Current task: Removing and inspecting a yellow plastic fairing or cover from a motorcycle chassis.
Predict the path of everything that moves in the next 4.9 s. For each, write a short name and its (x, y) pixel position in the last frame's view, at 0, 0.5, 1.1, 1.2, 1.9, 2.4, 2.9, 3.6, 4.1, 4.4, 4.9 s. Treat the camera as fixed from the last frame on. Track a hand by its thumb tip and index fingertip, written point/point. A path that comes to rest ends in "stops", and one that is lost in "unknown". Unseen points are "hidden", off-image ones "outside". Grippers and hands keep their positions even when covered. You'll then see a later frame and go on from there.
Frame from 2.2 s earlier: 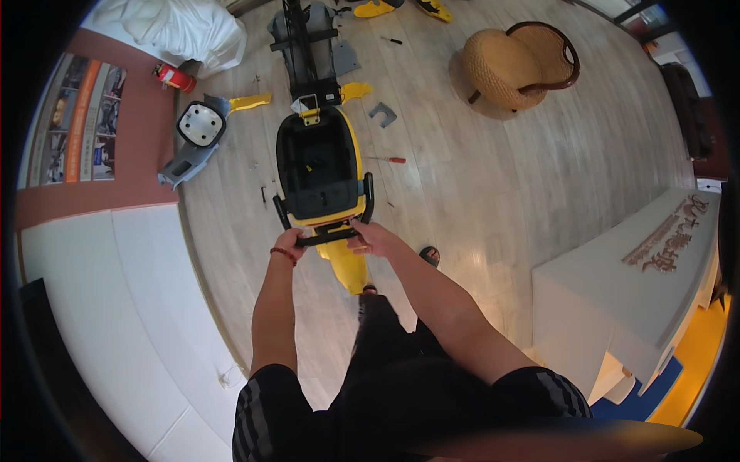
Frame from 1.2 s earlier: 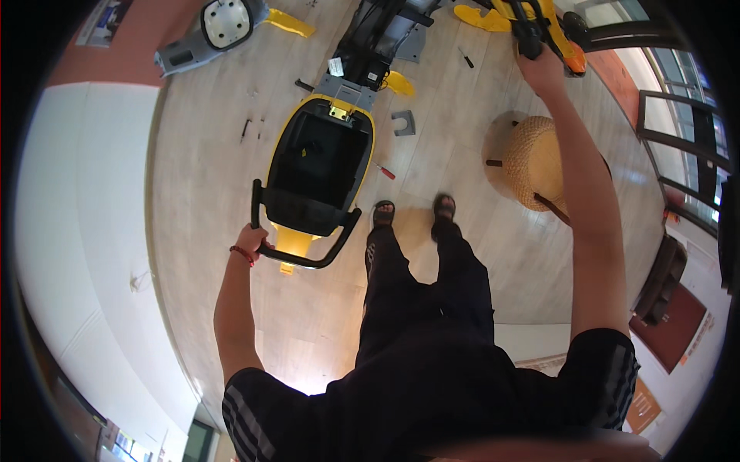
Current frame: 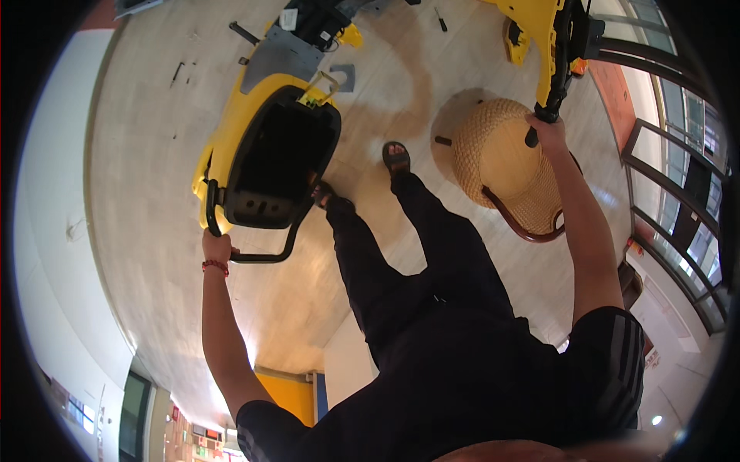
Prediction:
yellow electric scooter: (289, 104) (268, 117) (289, 114) (293, 116) (270, 129) (279, 124) (285, 109) (282, 99) (291, 100) (271, 102) (259, 117)
left hand: (223, 237)/(221, 229) (229, 241)/(224, 233) (236, 251)/(230, 248) (237, 252)/(230, 248) (241, 248)/(235, 247) (240, 250)/(234, 248) (236, 246)/(229, 244) (238, 243)/(231, 240) (238, 242)/(227, 238) (240, 240)/(229, 238) (258, 231)/(244, 232)
right hand: (527, 116)/(533, 114) (516, 121)/(521, 118) (508, 131)/(511, 128) (507, 131)/(510, 129) (506, 128)/(510, 124) (504, 136)/(510, 129) (507, 140)/(511, 135) (500, 140)/(505, 136) (500, 157)/(508, 149) (496, 192)/(501, 181) (482, 229)/(484, 220)

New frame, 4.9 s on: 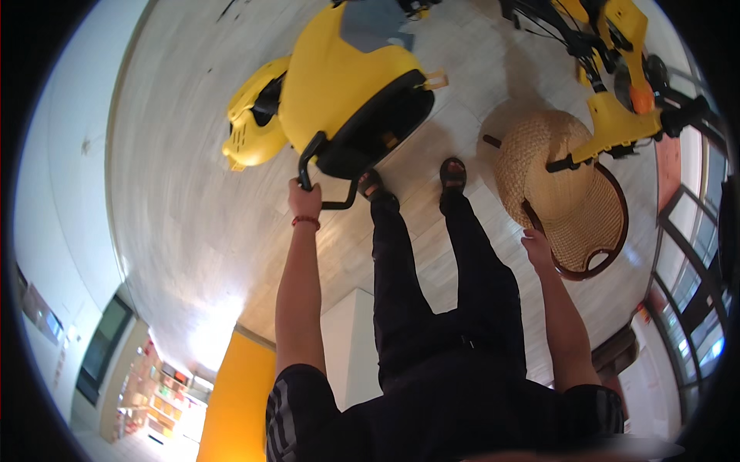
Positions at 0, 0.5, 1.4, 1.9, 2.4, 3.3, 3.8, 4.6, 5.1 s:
yellow electric scooter: (353, 75) (354, 68) (339, 59) stops
left hand: (314, 183)/(300, 181) (333, 180)/(318, 172) (322, 314)/(329, 315) (226, 291)/(228, 285) (163, 268)/(164, 261) (77, 174)/(81, 172) (80, 115)/(86, 108) unknown
right hand: (522, 238)/(525, 231) (518, 256)/(519, 247) (463, 213)/(460, 207) (355, 241)/(358, 243) (332, 196)/(336, 194) (201, 207)/(204, 209) (174, 185)/(177, 187) (110, 157)/(111, 157) (124, 113)/(127, 112)

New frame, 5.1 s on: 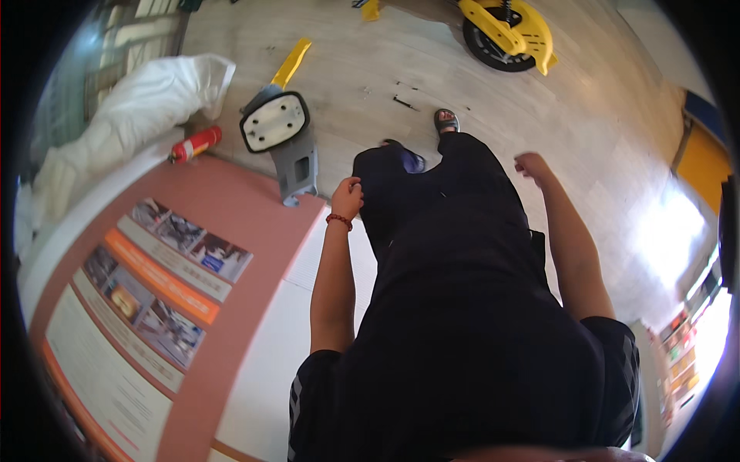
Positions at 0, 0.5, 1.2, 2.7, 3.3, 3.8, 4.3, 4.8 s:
black ratchet wrench with bit: (405, 103) (405, 103) (405, 103) (423, 111) (402, 98) (400, 92) (395, 94) (472, 94)
left hand: (357, 188)/(357, 183) (330, 149)/(330, 150) (380, 127)/(382, 126) (375, 104)/(381, 114) (372, 109)/(379, 107) (372, 110)/(378, 107) (392, 94)/(396, 102) (441, 72)/(437, 75)
right hand: (512, 160)/(510, 161) (468, 146)/(466, 151) (464, 119)/(470, 119) (416, 106)/(419, 110) (397, 96)/(400, 99) (395, 91)/(397, 95) (391, 93)/(393, 95) (466, 87)/(465, 89)

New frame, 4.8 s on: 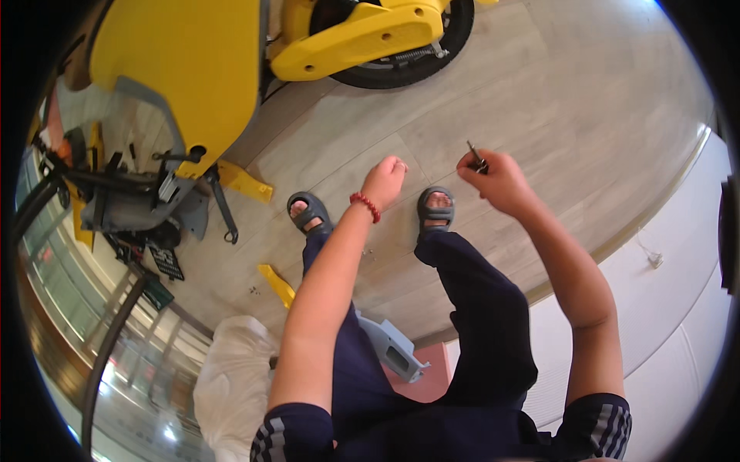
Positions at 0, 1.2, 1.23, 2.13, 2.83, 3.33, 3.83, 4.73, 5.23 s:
black ratchet wrench with bit: (479, 162) (452, 37) (448, 35) (461, 30) hidden hidden hidden hidden hidden
left hand: (404, 162)/(405, 170) (366, 76)/(374, 46) (364, 66)/(371, 32) (355, 58)/(373, 9) (359, 58)/(379, 11) (359, 57)/(379, 11) (367, 55)/(389, 12) stops
right hand: (461, 170)/(462, 170) (442, 37)/(447, 25) (439, 37)/(449, 25) (452, 27)/(452, 19) (430, 12)/(431, 8) (430, 9)/(433, 6) (430, 6)/(436, 7) (431, 2)/(440, 5) (432, 8)/(440, 14)

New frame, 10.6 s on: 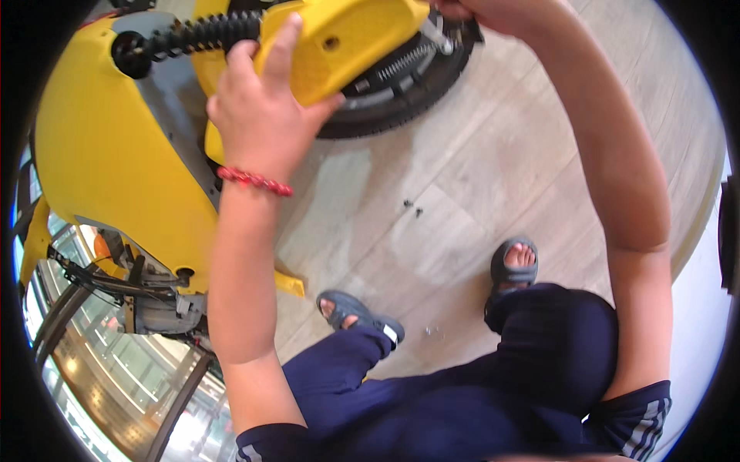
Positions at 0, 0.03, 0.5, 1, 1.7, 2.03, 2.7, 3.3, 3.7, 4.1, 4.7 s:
black ratchet wrench with bit: (472, 29) (477, 27) (537, 81) (486, 165) (440, 202) (432, 176) (495, 90) (514, 93) (508, 104) (500, 103) (495, 102)
short black screw: (419, 213) (419, 213) (419, 213) (419, 213) (421, 210) hidden hidden (525, 112) (513, 128) (466, 115) (420, 110)
left hand: (330, 92)/(302, 15) (332, 94)/(303, 17) (329, 81)/(304, 7) (326, 86)/(307, 12) (327, 98)/(307, 14) (306, 121)/(279, 35) (368, 145)/(370, 119) (420, 137)/(423, 111) (463, 137)/(462, 114) (409, 115)/(424, 109) (373, 112)/(391, 104)
right hand: outside outside (497, 33)/(492, 42) (498, 165)/(490, 156) (436, 210)/(430, 201) (422, 189)/(431, 182) (463, 110)/(459, 100) (484, 116)/(479, 101) (481, 131)/(472, 115) (490, 107)/(467, 87) (508, 116)/(484, 97)

